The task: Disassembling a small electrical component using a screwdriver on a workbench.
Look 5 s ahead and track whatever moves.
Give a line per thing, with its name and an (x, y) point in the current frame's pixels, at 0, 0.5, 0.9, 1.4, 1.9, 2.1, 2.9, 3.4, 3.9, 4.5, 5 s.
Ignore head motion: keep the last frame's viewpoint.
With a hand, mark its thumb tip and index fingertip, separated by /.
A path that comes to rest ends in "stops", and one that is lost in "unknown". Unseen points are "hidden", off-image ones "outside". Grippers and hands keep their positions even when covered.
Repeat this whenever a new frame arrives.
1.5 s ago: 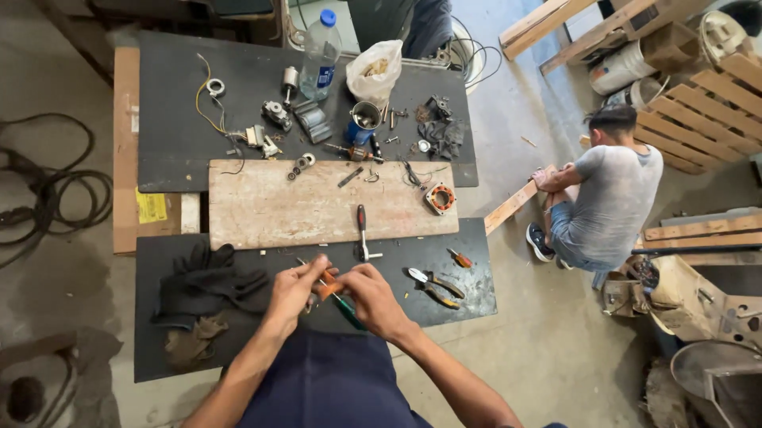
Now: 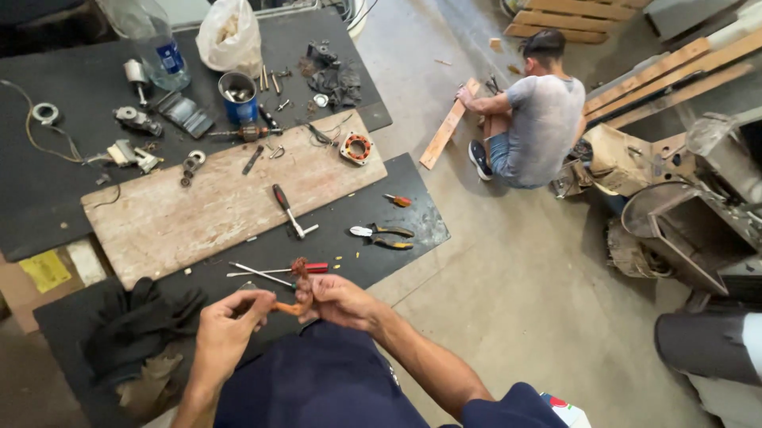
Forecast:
copper wire coil: (293, 304) (328, 297) (322, 370) outside outside outside (299, 375) hidden hidden hidden hidden
left hand: (270, 296)/(274, 300) (308, 300)/(308, 297) (317, 361)/(307, 324) outside outside outside outside outside outside outside outside
right hand: (314, 290)/(302, 292) (337, 272)/(325, 284) (325, 342)/(333, 354) outside outside outside (302, 390)/(328, 366) outside outside outside outside

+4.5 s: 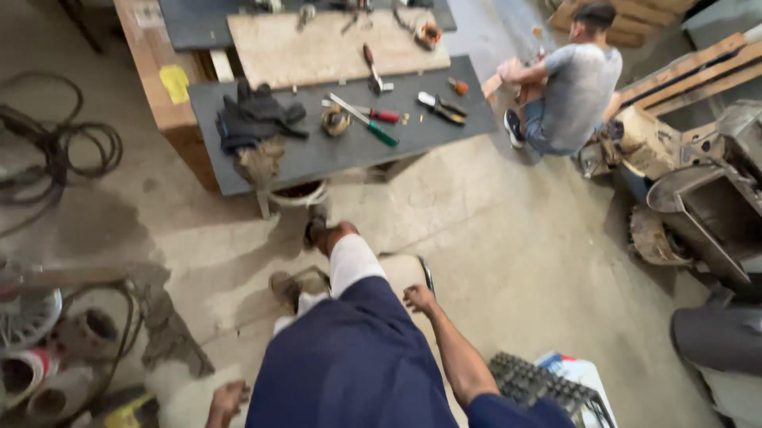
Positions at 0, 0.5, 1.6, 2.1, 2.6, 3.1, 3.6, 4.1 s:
left hand: (246, 376)/(253, 382) (239, 328)/(240, 337) (248, 335)/(254, 334) (231, 365)/(228, 368) (244, 340)/(238, 333) (250, 349)/(251, 352) (308, 214)/(300, 221) (326, 143)/(323, 140)
right hand: (405, 289)/(403, 292) (411, 295)/(400, 297) (448, 287)/(448, 286) (423, 294)/(426, 289) (429, 273)/(443, 266) (420, 253)/(417, 257) (438, 224)/(437, 229) (436, 150)/(429, 152)

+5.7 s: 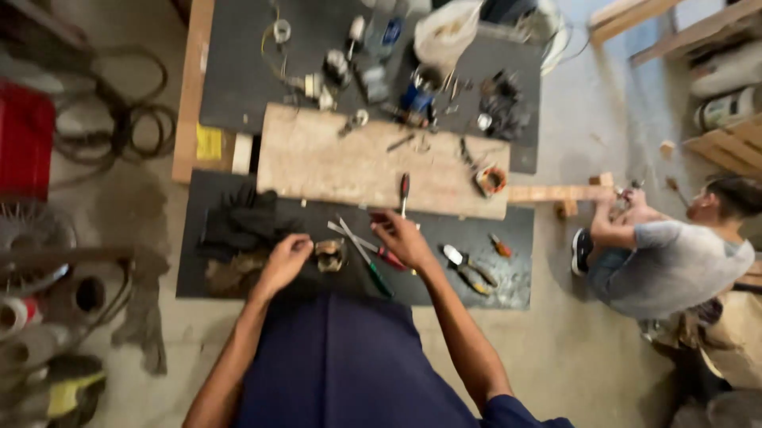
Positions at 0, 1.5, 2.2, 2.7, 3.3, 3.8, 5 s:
small motor stator with copper windings: (330, 254) (324, 287) (326, 276) (322, 265) stops
green-handled screwdriver: (367, 260) (367, 260) (375, 269) (390, 303) (415, 213) (437, 210) (438, 210)
red-handled screwdriver: (375, 248) (375, 248) (375, 248) (375, 248) (375, 248) (375, 248) (371, 302)
left hand: (312, 243)/(308, 237) (323, 306)/(324, 274) (329, 298)/(327, 259) (332, 268)/(320, 245) (316, 237)/(311, 230) (259, 243)/(279, 244) (273, 246)/(275, 243)
right hand: (372, 231)/(372, 219) (389, 284)/(389, 274) (379, 289)/(386, 271) (398, 316)/(393, 301) (422, 239)/(426, 219) (439, 228)/(442, 213) (377, 312)/(370, 300)

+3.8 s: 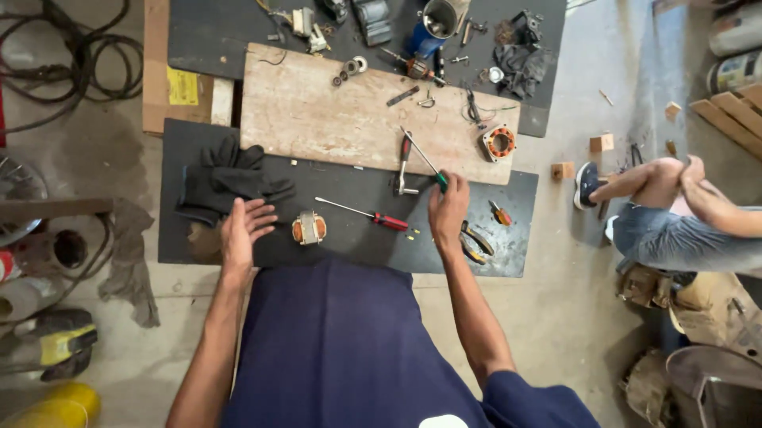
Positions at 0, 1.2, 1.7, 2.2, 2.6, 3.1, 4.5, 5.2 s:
red-handled screwdriver: (370, 216) (357, 265) (363, 264) (369, 256) (374, 238) (373, 229) (339, 241) (347, 227)
left hand: (238, 200)/(261, 201) (254, 204)/(256, 199) (302, 185)/(301, 184) (299, 190)/(302, 186) (299, 201)/(306, 182) (299, 203)/(305, 179) (299, 198)/(308, 194) (302, 198)/(308, 195)
right hand: (433, 189)/(437, 172) (365, 277)/(358, 264) (370, 275)/(361, 264) (379, 267)/(370, 259) (385, 241)/(378, 241) (384, 238)/(376, 236) (345, 261)/(343, 256) (352, 233)/(352, 237)

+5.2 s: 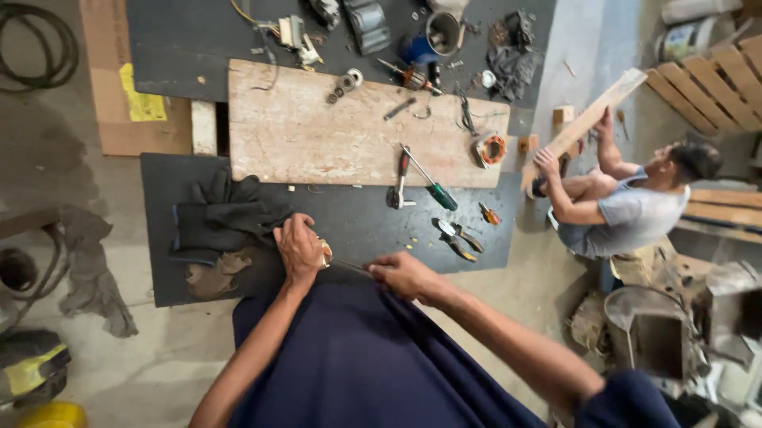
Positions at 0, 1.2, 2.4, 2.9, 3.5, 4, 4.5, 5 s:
red-handled screwdriver: (363, 270) (360, 284) (376, 282) (362, 289) (361, 285) (358, 287) (355, 281) (350, 270)
right hand: (368, 274)/(364, 272) (370, 299)/(363, 293) (380, 292)/(375, 282) (375, 310)/(366, 295) (372, 307)/(362, 292) (368, 305)/(361, 293) (366, 301)/(359, 287) (374, 303)/(358, 277)

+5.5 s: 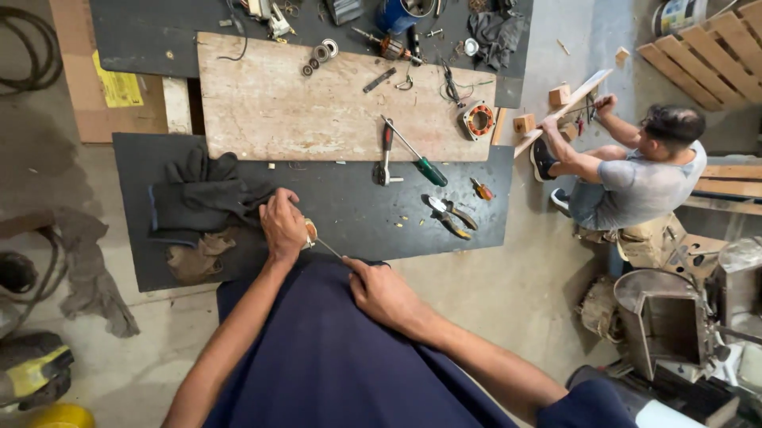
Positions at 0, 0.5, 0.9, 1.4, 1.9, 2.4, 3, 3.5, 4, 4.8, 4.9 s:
small motor stator with copper windings: (308, 233) (309, 231) (306, 231) (306, 231) (308, 233) (300, 232) (299, 233) (302, 232) (305, 234) (293, 229) (290, 226)
red-handled screwdriver: (339, 257) (337, 254) (331, 253) (329, 252) (351, 260) (388, 260) (400, 258) (396, 254) stops
left hand: (288, 204)/(294, 201) (288, 203)/(294, 200) (290, 209)/(296, 199) (292, 213)/(299, 203) (289, 210)/(296, 202) (282, 205)/(291, 198) (289, 202)/(289, 198) (291, 201)/(290, 200) (295, 198)/(293, 196) (283, 193)/(282, 189) (278, 192)/(277, 191)
right hand: (350, 276)/(342, 262) (347, 275)/(339, 262) (339, 293)/(335, 257) (342, 285)/(336, 255) (360, 277)/(351, 263) (394, 280)/(390, 266) (400, 260)/(407, 264) (394, 260)/(405, 264) (393, 256)/(403, 252) (393, 254)/(405, 259) (395, 254)/(405, 260)

